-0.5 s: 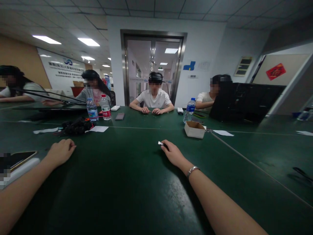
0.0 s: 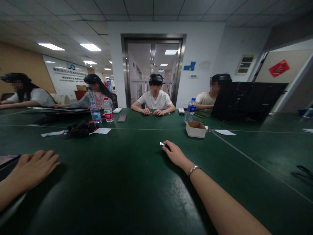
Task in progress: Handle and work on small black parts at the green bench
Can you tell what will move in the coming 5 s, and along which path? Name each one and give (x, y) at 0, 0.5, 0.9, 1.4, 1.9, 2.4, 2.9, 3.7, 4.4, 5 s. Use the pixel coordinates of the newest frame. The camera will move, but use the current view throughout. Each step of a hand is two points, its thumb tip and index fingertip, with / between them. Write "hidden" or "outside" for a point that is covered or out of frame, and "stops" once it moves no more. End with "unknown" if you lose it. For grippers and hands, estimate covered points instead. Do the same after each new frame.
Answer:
black USB drive with metal plug: (165, 146) (164, 147) (162, 148) (159, 145) (161, 145) (160, 145) (159, 145) stops
right hand: (163, 147)/(162, 147) (162, 148)/(161, 147) (161, 150)/(160, 148) (159, 149)/(159, 145) (159, 148)/(158, 144) (158, 147)/(156, 143) (158, 147)/(155, 143) (159, 140)/(159, 141) stops

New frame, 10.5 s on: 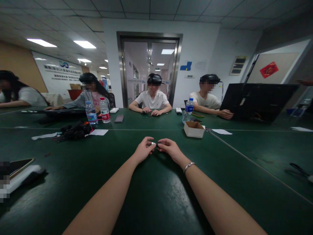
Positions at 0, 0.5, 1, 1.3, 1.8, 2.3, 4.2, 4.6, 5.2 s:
black USB drive with metal plug: (156, 145) (157, 145) (157, 145) (157, 145) (157, 144) (157, 145) hidden (240, 154) (237, 160)
black USB drive with metal plug: (38, 174) (38, 174) (38, 174) (38, 174) (38, 174) (38, 174) (61, 167) (93, 159) (137, 149)
left hand: (156, 143)/(154, 142) (156, 143)/(154, 143) (153, 140)/(154, 147) (155, 144)/(155, 143) (154, 141)/(154, 147) (154, 140)/(154, 149) (62, 165)/(68, 162) (102, 151)/(104, 148) (137, 149)/(140, 149)

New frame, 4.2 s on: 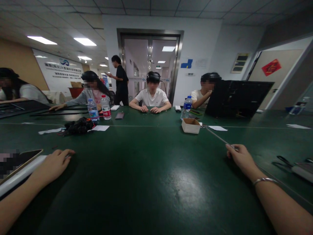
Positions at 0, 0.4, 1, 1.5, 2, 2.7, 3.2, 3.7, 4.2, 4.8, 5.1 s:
black USB drive with metal plug: hidden (230, 147) (228, 153) (229, 155) (231, 158) stops
black USB drive with metal plug: (67, 157) (96, 150) (136, 142) (136, 142) (142, 140) (151, 138) stops
left hand: (69, 155)/(73, 153) (104, 144)/(106, 142) (136, 142)/(139, 143) (138, 143)/(140, 142) (148, 133)/(148, 132) (150, 134)/(148, 132) (150, 136)/(148, 133) (152, 139)/(151, 137) stops

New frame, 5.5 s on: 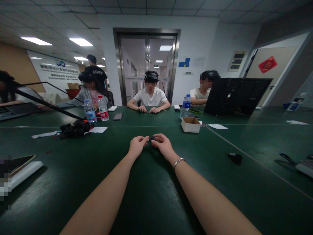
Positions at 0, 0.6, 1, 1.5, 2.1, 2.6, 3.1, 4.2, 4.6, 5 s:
left hand: (149, 136)/(148, 142) (149, 136)/(148, 135) (150, 138)/(149, 138) (150, 138)/(147, 137) (150, 138)/(148, 135) (147, 136)/(147, 136) (147, 136)/(146, 134) (149, 138)/(148, 135) (150, 137)/(149, 141) (149, 136)/(148, 144)

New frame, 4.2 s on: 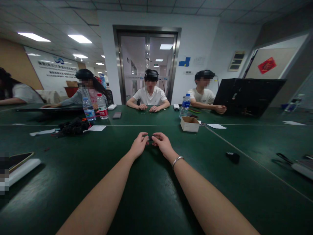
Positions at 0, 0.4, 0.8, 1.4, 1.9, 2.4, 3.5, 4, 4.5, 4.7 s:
left hand: (148, 137)/(148, 133) (149, 136)/(148, 140) (148, 135)/(147, 143) stops

